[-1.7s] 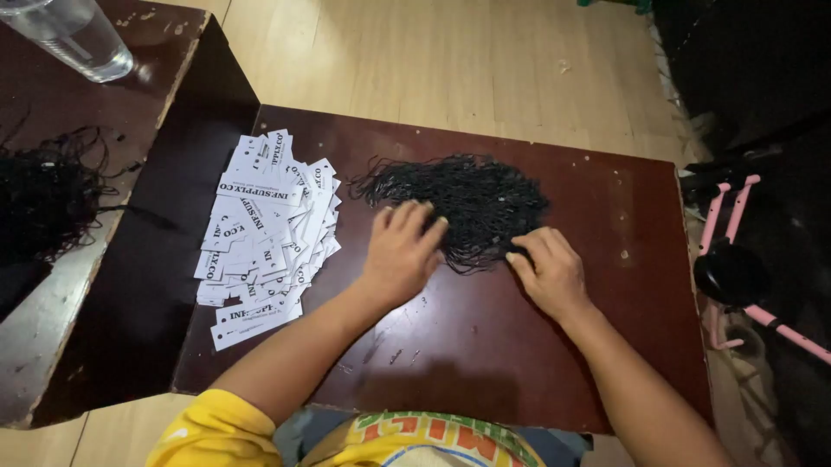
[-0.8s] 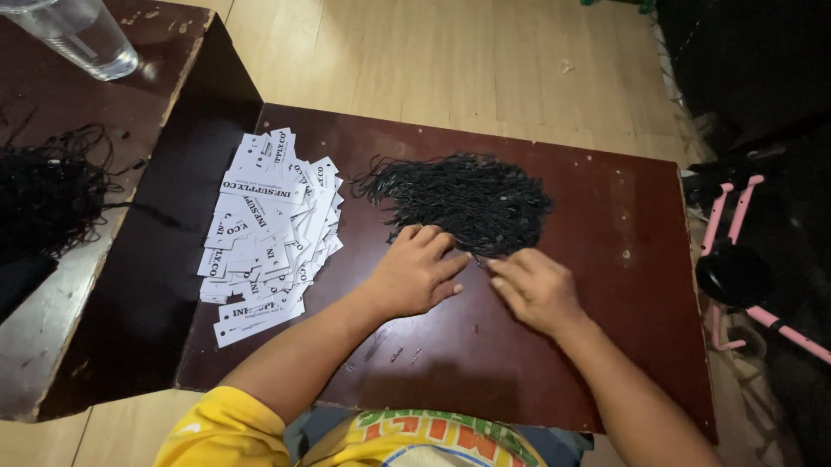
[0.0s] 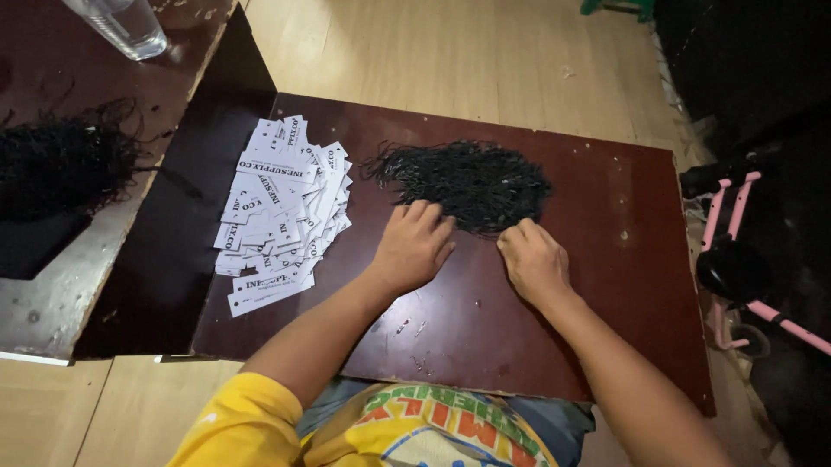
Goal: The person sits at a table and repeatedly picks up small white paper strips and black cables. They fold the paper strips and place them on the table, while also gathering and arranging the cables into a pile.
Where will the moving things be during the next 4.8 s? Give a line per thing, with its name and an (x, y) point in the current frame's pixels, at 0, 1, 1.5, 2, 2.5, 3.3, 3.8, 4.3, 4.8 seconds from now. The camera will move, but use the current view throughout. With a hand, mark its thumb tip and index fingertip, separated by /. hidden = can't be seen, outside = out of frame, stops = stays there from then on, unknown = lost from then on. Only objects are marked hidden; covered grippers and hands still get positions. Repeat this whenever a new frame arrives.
black string loop: hidden hidden hidden hidden (498, 234) (490, 232) (486, 253) (479, 263) (470, 263)
left hand: (454, 245)/(454, 221) (388, 205)/(377, 195) (292, 189)/(293, 180) (491, 263)/(502, 230) (460, 226)/(458, 225) (436, 224)/(438, 218) (445, 234)/(446, 227) (470, 263)/(469, 251) (464, 259)/(466, 254)
right hand: (501, 240)/(505, 239) (504, 243)/(505, 238) (507, 241)/(507, 238) (506, 239)/(509, 246) (535, 230)/(528, 226) (540, 234)/(535, 230) (516, 254)/(509, 252) (472, 266)/(473, 249) (478, 257)/(475, 254)

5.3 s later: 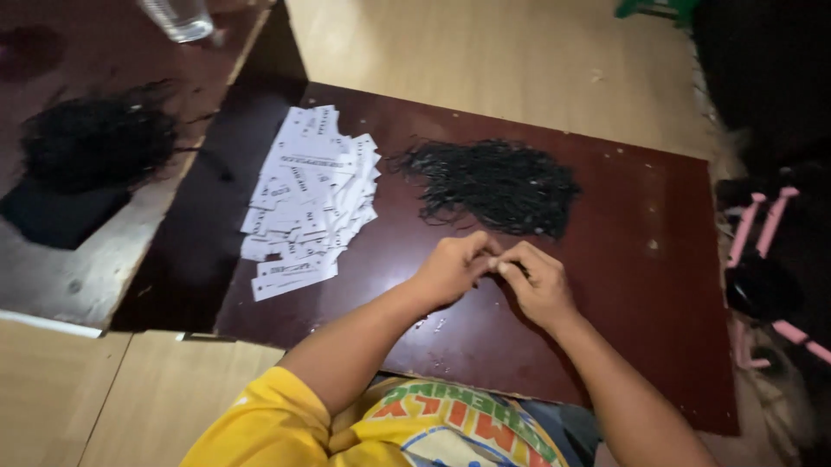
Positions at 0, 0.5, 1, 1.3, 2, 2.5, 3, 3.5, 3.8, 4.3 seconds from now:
white paper tag: (318, 161) (318, 161) (318, 161) (324, 161) (338, 161) (422, 191) (488, 275) (478, 273) (468, 273) (473, 281)
left hand: (493, 261)/(496, 253) (496, 257)/(491, 258) (385, 167)/(384, 169) (332, 169)/(324, 162) (332, 165)/(330, 154) (410, 211)/(422, 177) (491, 278)/(504, 250) (487, 250)/(502, 242) (479, 251)/(492, 234) (489, 265)/(501, 252)
right hand: (499, 261)/(496, 263) (497, 264)/(499, 265) (507, 254)/(506, 257) (506, 254)/(504, 259) (505, 255)/(505, 260) (508, 252)/(506, 255) (506, 257)/(507, 261) (516, 248)/(513, 255) (522, 261)/(517, 273) (505, 261)/(503, 268)

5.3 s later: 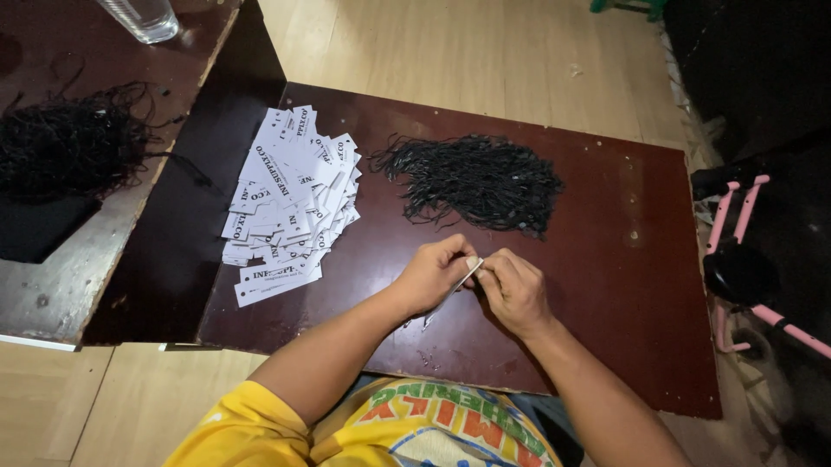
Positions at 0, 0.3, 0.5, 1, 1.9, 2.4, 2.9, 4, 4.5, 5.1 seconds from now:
white paper tag: (456, 285) (460, 292) (463, 296) (466, 298) (481, 300) (467, 300) (471, 301) (506, 222) (556, 198) (610, 192)
black string loop: hidden hidden hidden hidden hidden hidden hidden (467, 231) (503, 240) hidden
left hand: (475, 261)/(477, 263) (476, 259)/(473, 259) (476, 259)/(472, 261) (474, 259)/(470, 262) (475, 263)/(471, 266) (472, 263)/(473, 260) (471, 265)/(474, 263) (425, 210)/(429, 218) (444, 229)/(444, 236) (510, 317)/(501, 310)
right hand: (480, 265)/(483, 273) (483, 264)/(483, 270) (484, 265)/(483, 272) (490, 266)/(483, 273) (487, 261)/(479, 268) (483, 265)/(484, 270) (485, 263)/(482, 267) (518, 249)/(517, 253) (557, 229)/(557, 234) (616, 227)/(626, 219)

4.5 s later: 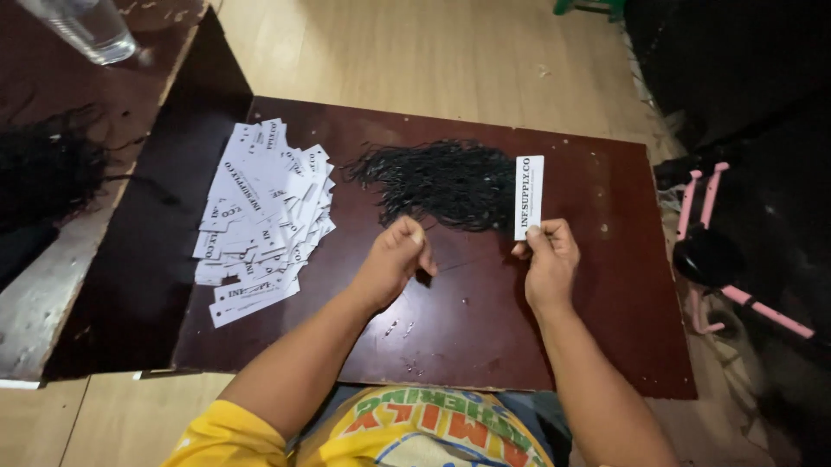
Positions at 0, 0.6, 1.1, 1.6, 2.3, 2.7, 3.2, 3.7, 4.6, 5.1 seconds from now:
white paper tag: (528, 197) (580, 188) (574, 197) (573, 197) (569, 205) (557, 192) (423, 244) (403, 226) (582, 183) (570, 177)
black string loop: (480, 241) hidden hidden hidden hidden hidden (457, 272) (452, 260) hidden hidden
left hand: (421, 233)/(421, 240) (491, 316)/(482, 310) (481, 310)/(472, 305) (480, 308)/(472, 303) (479, 307)/(472, 302) (480, 300)/(480, 289) (444, 248)/(446, 273) (424, 226)/(428, 238) (474, 299)/(485, 290) (434, 242)/(439, 235)
right hand: (531, 227)/(531, 232) (588, 222)/(596, 213) (601, 226)/(604, 208) (581, 224)/(589, 215) (569, 233)/(586, 222) (577, 220)/(582, 219) (466, 275)/(469, 281) (468, 269)/(465, 276) (581, 209)/(587, 201) (579, 198)/(586, 197)

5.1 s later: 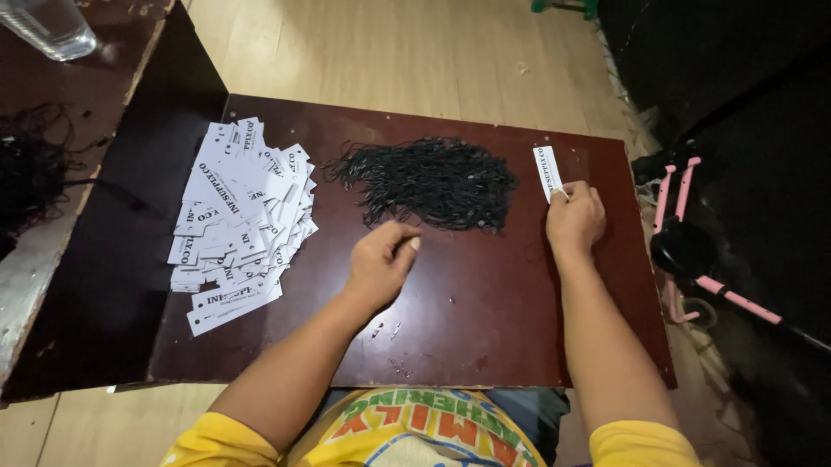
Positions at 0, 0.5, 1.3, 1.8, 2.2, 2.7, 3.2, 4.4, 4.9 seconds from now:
black string loop: hidden hidden hidden (487, 230) (491, 221) (500, 194) (450, 237) (367, 264) (369, 262)
left hand: (417, 242)/(421, 235) (413, 242)/(414, 235) (402, 232)/(406, 225) (423, 243)/(422, 239) (489, 233)/(498, 202) (434, 173)/(432, 169) (437, 251)/(439, 228) (283, 199)/(280, 197) (277, 203)/(249, 196)
right hand: (559, 194)/(566, 193) (554, 199)/(560, 202) (500, 241)/(513, 234) (510, 231)/(517, 235) (497, 219)/(496, 217) (552, 204)/(547, 196) (458, 241)/(455, 212) (369, 253)/(368, 257) (372, 249)/(372, 253)

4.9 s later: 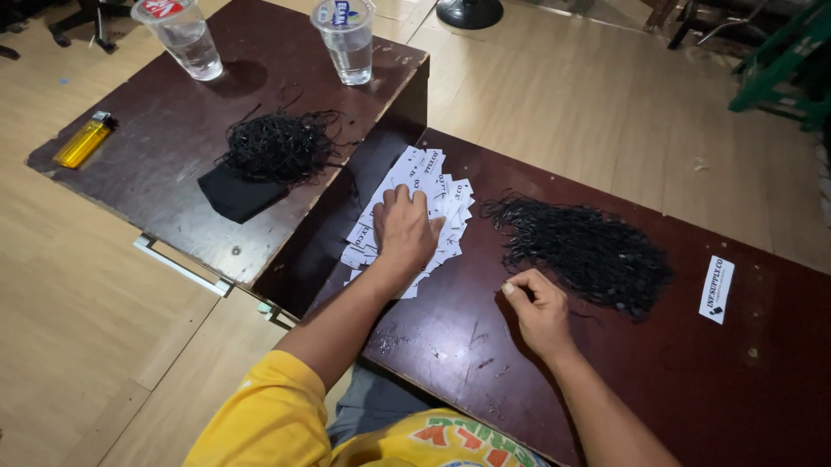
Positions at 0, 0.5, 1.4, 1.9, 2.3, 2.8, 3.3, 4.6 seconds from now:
white paper tag: (430, 195) (429, 194) (429, 202) (490, 279) (497, 290) (493, 307) (492, 309) (622, 253)
black string loop: (501, 296) (501, 293) (502, 292) (513, 283) (517, 284) (512, 283) (507, 274) (545, 277)
left hand: (439, 219)/(422, 207) (432, 223)/(418, 205) (425, 218)/(424, 200) (487, 285)/(496, 259) (496, 300)/(513, 267) (505, 274)/(509, 275) (502, 271)/(501, 276) (488, 232)/(488, 239)
right hand: (508, 285)/(507, 289) (509, 285)/(508, 289) (509, 283)/(508, 285) (520, 276)/(518, 278) (518, 275)/(517, 279) (515, 279)/(513, 284) (512, 287)/(511, 262) (610, 285)/(611, 286)

